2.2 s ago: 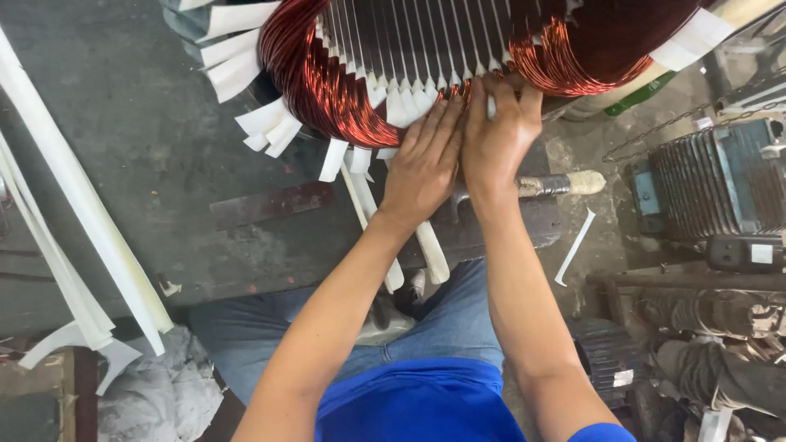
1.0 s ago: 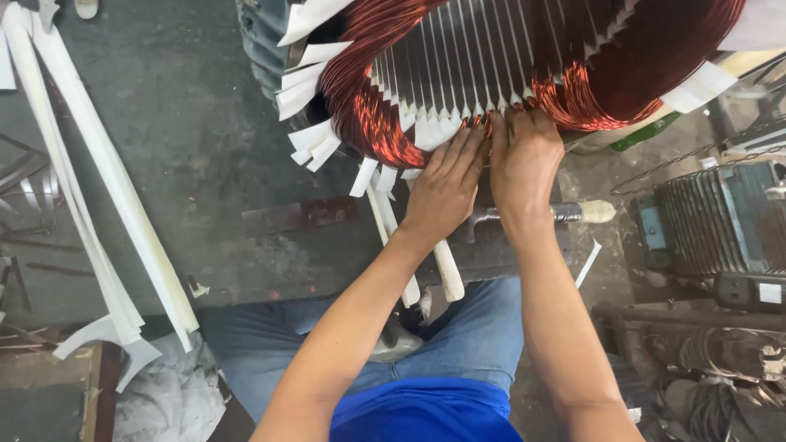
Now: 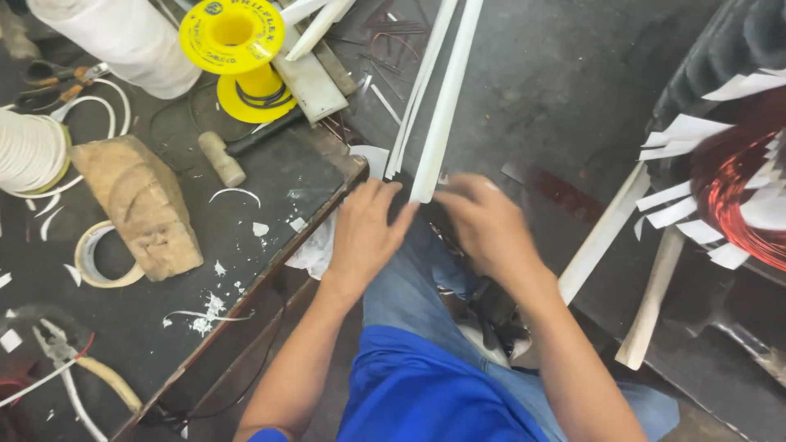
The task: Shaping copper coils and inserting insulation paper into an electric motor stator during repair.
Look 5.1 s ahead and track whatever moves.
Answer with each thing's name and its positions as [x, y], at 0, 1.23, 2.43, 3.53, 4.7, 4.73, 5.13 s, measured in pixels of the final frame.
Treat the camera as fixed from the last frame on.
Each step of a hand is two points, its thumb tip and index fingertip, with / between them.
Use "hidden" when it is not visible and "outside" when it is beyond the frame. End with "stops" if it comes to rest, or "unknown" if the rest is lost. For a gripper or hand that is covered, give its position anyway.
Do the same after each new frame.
left hand: [416, 204]/[400, 188] outside outside [782, 261]/outside [781, 261]/outside [782, 261]/outside [776, 264]/outside
right hand: [451, 205]/[435, 198] outside outside outside outside outside outside

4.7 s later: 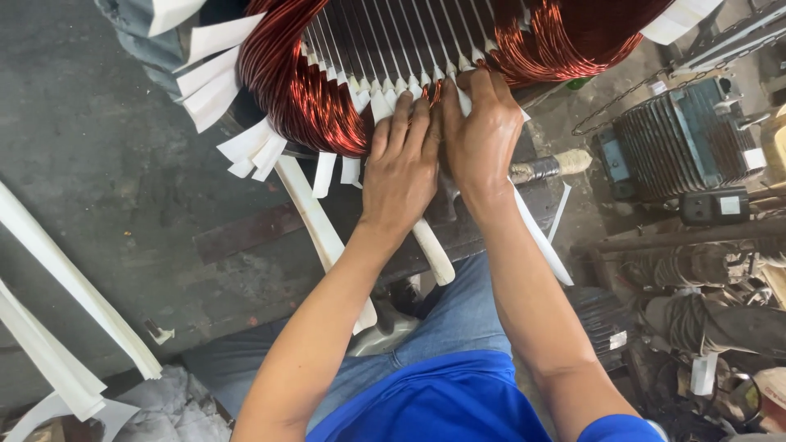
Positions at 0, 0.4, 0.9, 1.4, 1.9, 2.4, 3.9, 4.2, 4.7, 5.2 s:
white insulation paper strip: [528, 221] [518, 127] [511, 107] [479, 94] [498, 94] [493, 88] [506, 99] [479, 92] [485, 110] [495, 108]
left hand: [427, 139]/[434, 108] [428, 143]/[437, 107] [429, 143]/[442, 106] [425, 144]/[440, 105] [425, 143]/[437, 107] [424, 144]/[437, 107] [425, 141]/[440, 103] [423, 143]/[439, 103] [421, 154]/[439, 108] [428, 160]/[441, 124]
right hand: [449, 76]/[462, 84] [448, 93]/[464, 95] [449, 90]/[465, 86] [451, 119]/[471, 118] [445, 98]/[460, 100] [446, 93]/[461, 95] [446, 84]/[456, 86] [470, 120]/[473, 108] [562, 138]/[525, 138] [470, 147]/[467, 135]

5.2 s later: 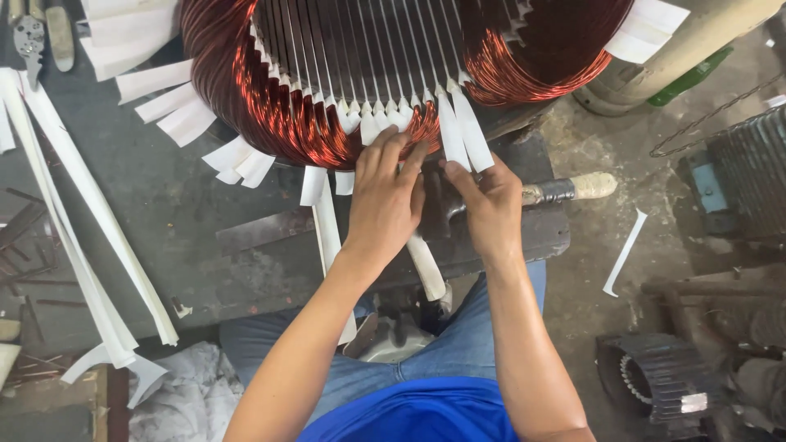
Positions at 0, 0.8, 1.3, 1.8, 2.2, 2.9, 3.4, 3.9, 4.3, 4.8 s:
white insulation paper strip: hidden hidden [38, 252] [102, 284] [544, 421] [470, 265] [468, 265] [451, 263] [458, 269] [434, 125]
left hand: [416, 178]/[427, 144] [235, 285]/[239, 275] [154, 343]/[146, 343] [239, 396]/[212, 415] outside [421, 155]/[412, 123] [412, 151]/[409, 119] [416, 154]/[408, 128] stops
right hand: [448, 167]/[449, 156] [431, 245]/[435, 238] [266, 387]/[272, 383] [285, 409]/[264, 361] [576, 392]/[572, 397] [430, 131]/[447, 132] [424, 112]/[436, 114] [411, 115]/[428, 116] [415, 117]/[436, 124] [423, 140]/[440, 145]

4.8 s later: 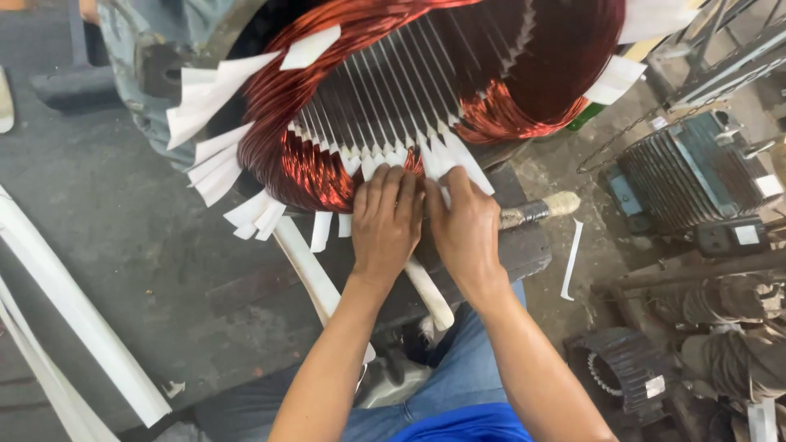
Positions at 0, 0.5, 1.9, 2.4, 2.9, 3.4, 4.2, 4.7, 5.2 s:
white insulation paper strip: [431, 163] [428, 159] [423, 141] [425, 143] [423, 142] [440, 181] [435, 168] [436, 176] [437, 183]
left hand: [421, 194]/[413, 172] [418, 194]/[412, 173] [417, 194]/[412, 173] [418, 195]/[413, 174] [417, 193]/[414, 172] [422, 195]/[412, 176] [424, 188]/[435, 191] [434, 179]/[442, 181] [432, 182]/[440, 187]
right hand: [426, 179]/[442, 182] [419, 158]/[433, 158] [415, 151]/[433, 159] [421, 156]/[436, 166] [421, 149]/[432, 158] [469, 220]/[480, 204] [435, 188]/[450, 177] [424, 152]/[439, 155] [426, 150]/[439, 152]

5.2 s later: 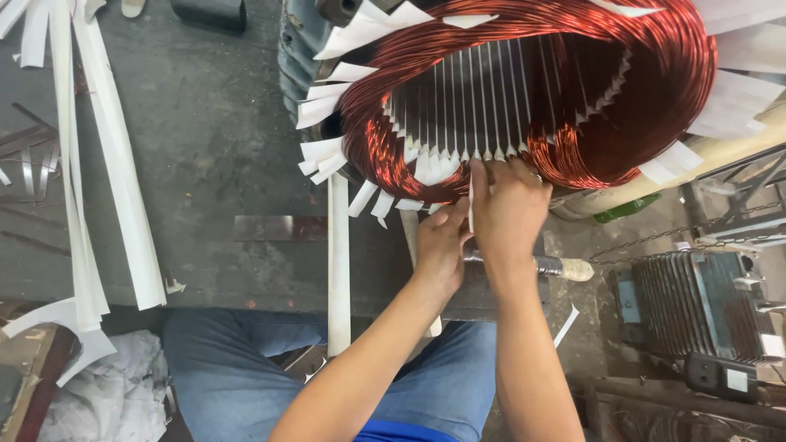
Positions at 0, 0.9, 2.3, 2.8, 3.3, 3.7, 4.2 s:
white insulation paper strip: hidden [87, 182] [531, 389] [472, 303] [474, 224] [473, 336] [475, 313]
left hand: [466, 199]/[471, 207] [163, 278]/[165, 273] [468, 396]/[446, 331] [457, 295]/[459, 299] [449, 219]/[457, 227] [446, 217]/[440, 174] [446, 206]/[446, 173]
right hand: [476, 166]/[486, 172] [506, 226]/[504, 240] [726, 387]/[729, 406] [472, 324]/[476, 283] [480, 241]/[480, 230] [465, 213]/[473, 211] [457, 176]/[469, 183]

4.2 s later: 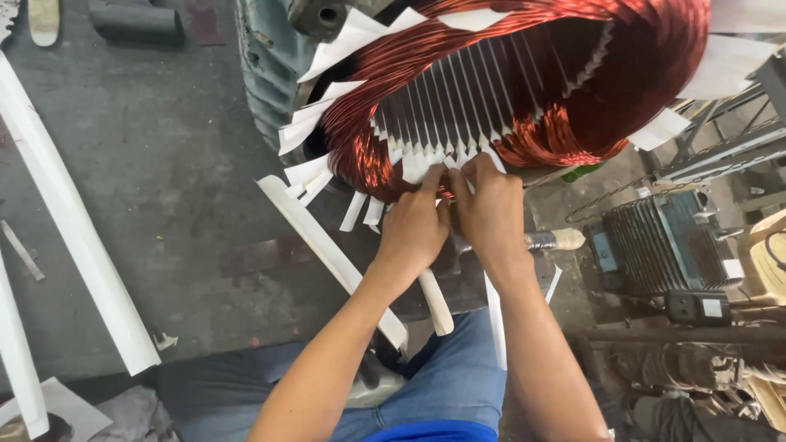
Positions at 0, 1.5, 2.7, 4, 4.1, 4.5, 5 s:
white insulation paper strip: [494, 307] [461, 294] [465, 291] [456, 253] [456, 245] [451, 150] [457, 190]
right hand: [454, 172]/[466, 177] [442, 180]/[459, 190] [449, 174]/[460, 184] [451, 170]/[460, 183] [450, 161]/[458, 174] [447, 161]/[454, 172] [497, 233]/[499, 230]

